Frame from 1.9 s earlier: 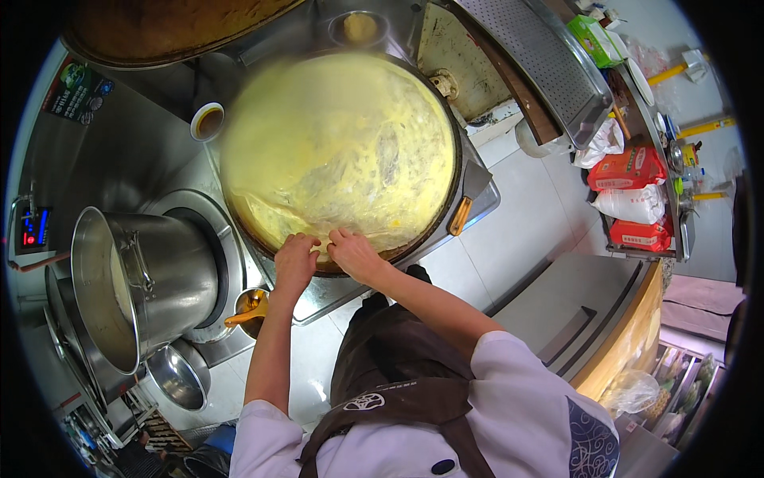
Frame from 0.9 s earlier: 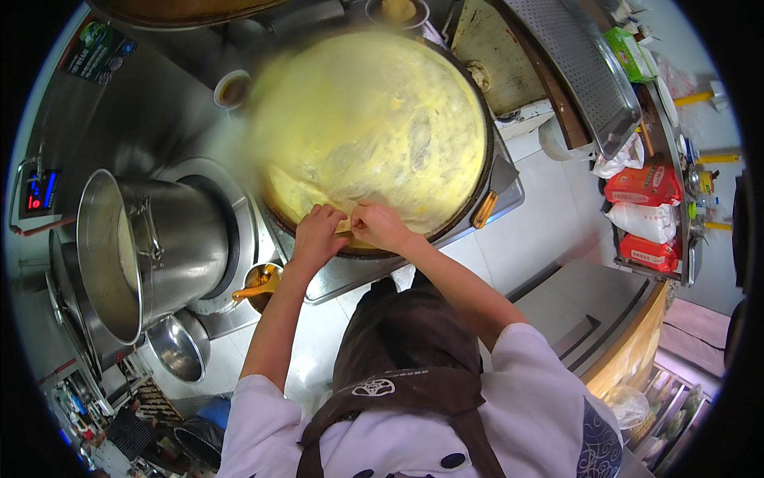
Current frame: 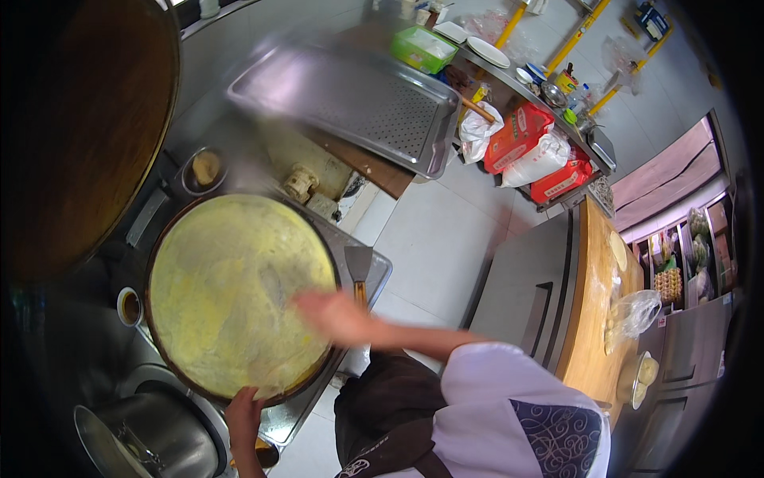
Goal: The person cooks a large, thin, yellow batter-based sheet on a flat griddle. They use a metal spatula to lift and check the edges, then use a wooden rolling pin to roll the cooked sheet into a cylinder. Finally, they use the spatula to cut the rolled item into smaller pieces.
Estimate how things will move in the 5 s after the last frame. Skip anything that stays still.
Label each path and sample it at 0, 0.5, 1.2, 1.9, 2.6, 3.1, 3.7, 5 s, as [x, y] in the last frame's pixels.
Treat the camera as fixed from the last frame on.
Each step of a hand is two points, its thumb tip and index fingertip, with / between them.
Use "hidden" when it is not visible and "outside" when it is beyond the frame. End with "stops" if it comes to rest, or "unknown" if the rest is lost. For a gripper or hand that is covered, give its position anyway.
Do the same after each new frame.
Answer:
large thin yellow pancake sheet: [241, 296] [231, 318] [238, 320] [248, 302] [248, 293] [249, 296] [243, 289] [238, 290]
long wooden rolling pin: [470, 105] [399, 73] [412, 37] [229, 274] [244, 333] stops
left hand: [259, 405]/[252, 394] [251, 462]/[246, 455] [281, 408]/[276, 408] [237, 411]/[233, 410] [235, 393]/[232, 389] [261, 395]/[254, 387] [247, 377]/[245, 368] [242, 382]/[237, 370]
right hand: [314, 304]/[300, 293] [469, 121]/[466, 106] [495, 103]/[498, 92] [364, 272]/[352, 254] [301, 359]/[296, 358] [281, 388]/[281, 385] [279, 365]/[260, 347] [297, 351]/[281, 345]

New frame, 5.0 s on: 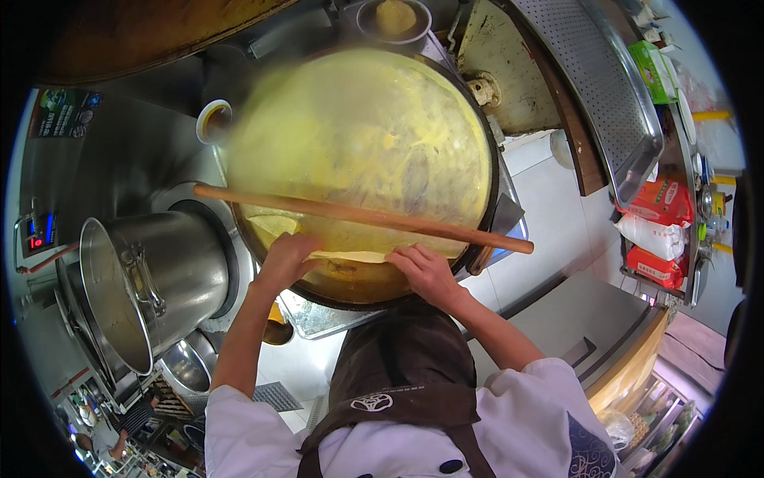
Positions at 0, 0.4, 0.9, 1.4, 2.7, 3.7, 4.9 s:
large thin yellow pancake sheet: [358, 155] [364, 147] [368, 146] [360, 153] [353, 141] [375, 132] [380, 146]
long wooden rolling pin: [362, 216] [362, 216] [368, 214] [355, 203] [359, 164] [378, 163] [389, 175]
metal spatula with wooden handle: [492, 243] [492, 243] [492, 243] [492, 243] [492, 243] [492, 243] [459, 272]
left hand: [314, 261]/[318, 247] [291, 220]/[300, 207] [319, 205]/[316, 183] [360, 220]/[350, 188] [382, 185]/[373, 150] [359, 187]/[354, 147] [361, 174]/[362, 152]
right hand: [405, 270]/[393, 255] [419, 222]/[405, 206] [480, 225]/[484, 205] [503, 238]/[503, 218] [517, 186]/[512, 171] [507, 196]/[507, 177] [444, 288]/[446, 286]

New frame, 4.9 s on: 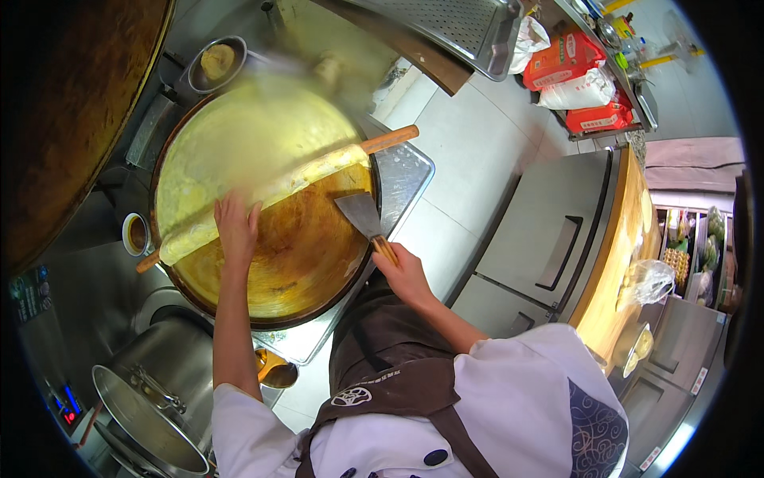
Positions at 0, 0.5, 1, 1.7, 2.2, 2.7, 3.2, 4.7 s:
metal spatula with wooden handle: [374, 233] [365, 202] [364, 195] [356, 168] [359, 176] [348, 169] [367, 208] [393, 209]
right hand: [375, 254]/[381, 252] [363, 213]/[373, 220] [359, 205]/[370, 210] [349, 181]/[361, 182] [360, 201]/[366, 184] [349, 187]/[354, 168] [368, 240]/[375, 215] [405, 241]/[411, 213]

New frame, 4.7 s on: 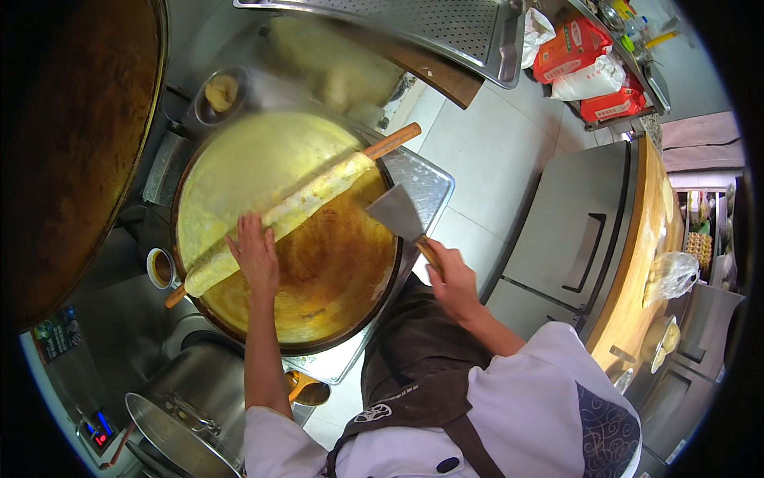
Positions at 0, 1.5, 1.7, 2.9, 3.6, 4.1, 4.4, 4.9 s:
large thin yellow pancake sheet: [270, 201] [247, 197] [243, 188] [260, 183] [249, 176] [258, 184] [264, 192] [274, 201]
long wooden rolling pin: [289, 210] [263, 207] [254, 195] [269, 181] [260, 168] [272, 190] [279, 204] [286, 225]
metal spatula with wooden handle: [414, 234] [424, 201] stops
left hand: [269, 230]/[258, 213] [230, 263]/[209, 255] [226, 250]/[200, 239] [362, 155]/[359, 161] [325, 141]/[329, 147] [357, 168]/[354, 170] [302, 207]/[300, 209] [308, 235]/[307, 240]
right hand: [428, 263]/[433, 236] [385, 136]/[383, 118] [377, 120]/[376, 103] [369, 123]/[370, 104] [348, 106]/[349, 83] [371, 137]/[370, 116] [386, 156]/[383, 137] [397, 178]/[392, 161]

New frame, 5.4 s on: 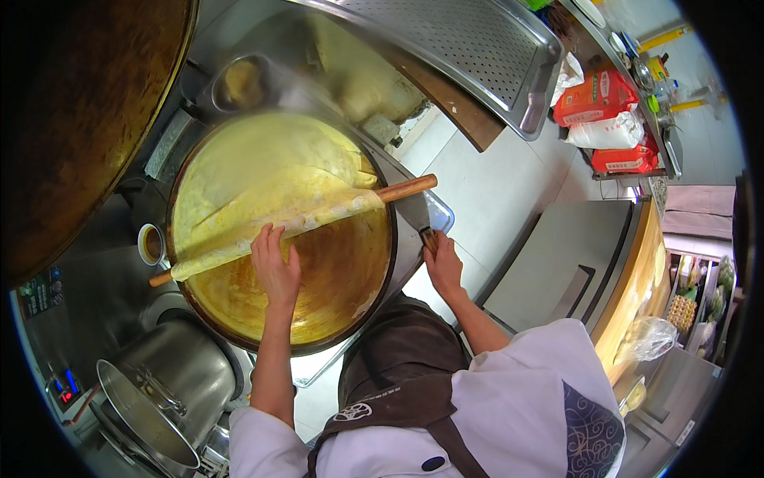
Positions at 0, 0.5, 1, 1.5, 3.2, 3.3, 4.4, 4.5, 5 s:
large thin yellow pancake sheet: [275, 206] [271, 208] [270, 204] [269, 199] [267, 196] [267, 197] [261, 200] [259, 204] [251, 207]
long wooden rolling pin: [291, 226] [288, 218] [287, 215] [288, 214] [283, 207] [283, 207] [277, 208] [276, 209] [259, 221]
metal spatula with wooden handle: [424, 228] [378, 258] [367, 212] [363, 195] [359, 189] [358, 187] [413, 216] [399, 223] [399, 223]
left hand: [291, 249]/[281, 228] [285, 228]/[282, 213] [283, 228]/[279, 209] [278, 230]/[275, 210] [281, 224]/[269, 199] [280, 224]/[269, 199] [281, 219]/[271, 200] [282, 222]/[271, 203] [274, 227]/[259, 207]
right hand: [426, 251]/[437, 234] [385, 277]/[390, 260] [367, 221]/[374, 204] [364, 216]/[371, 198] [359, 201]/[364, 182] [358, 200]/[363, 181] [419, 227]/[431, 208] [403, 189]/[410, 162] [381, 159]/[374, 142]

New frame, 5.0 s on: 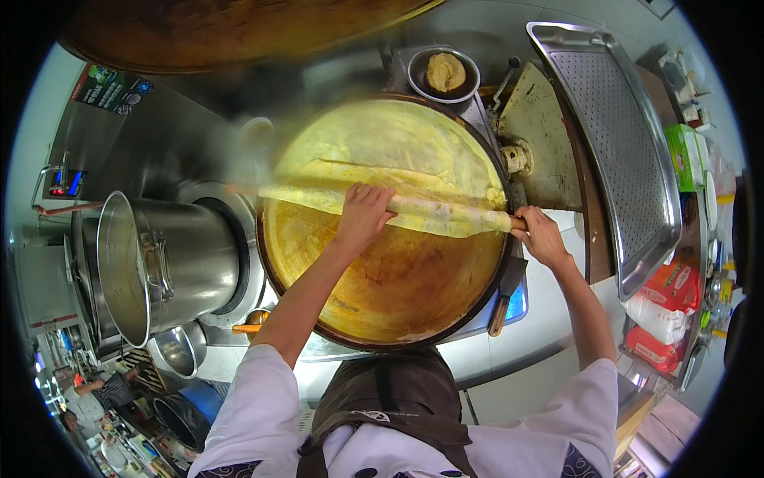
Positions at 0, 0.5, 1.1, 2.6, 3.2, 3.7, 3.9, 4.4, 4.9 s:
large thin yellow pancake sheet: [384, 185] [392, 180] [396, 146] [416, 105] [419, 96] [329, 240] [313, 290] [358, 258] [368, 246]
long wooden rolling pin: [382, 202] [399, 192] [396, 137] [417, 99] [420, 85] [319, 237] [308, 291] [381, 212] [392, 209]
left hand: [391, 217]/[393, 191] [370, 191]/[358, 173] [360, 157]/[362, 155] [365, 105]/[369, 99] [377, 100]/[374, 91] [270, 238]/[288, 211] [265, 271]/[288, 248] [290, 308]/[299, 292] [310, 297]/[291, 282]
right hand: [514, 231]/[519, 214] [528, 211]/[534, 206] [554, 171]/[556, 176] [599, 160]/[603, 158] [618, 169]/[622, 164] [596, 350]/[619, 318] [577, 385]/[600, 362] [495, 319]/[499, 313] [500, 295]/[511, 282]

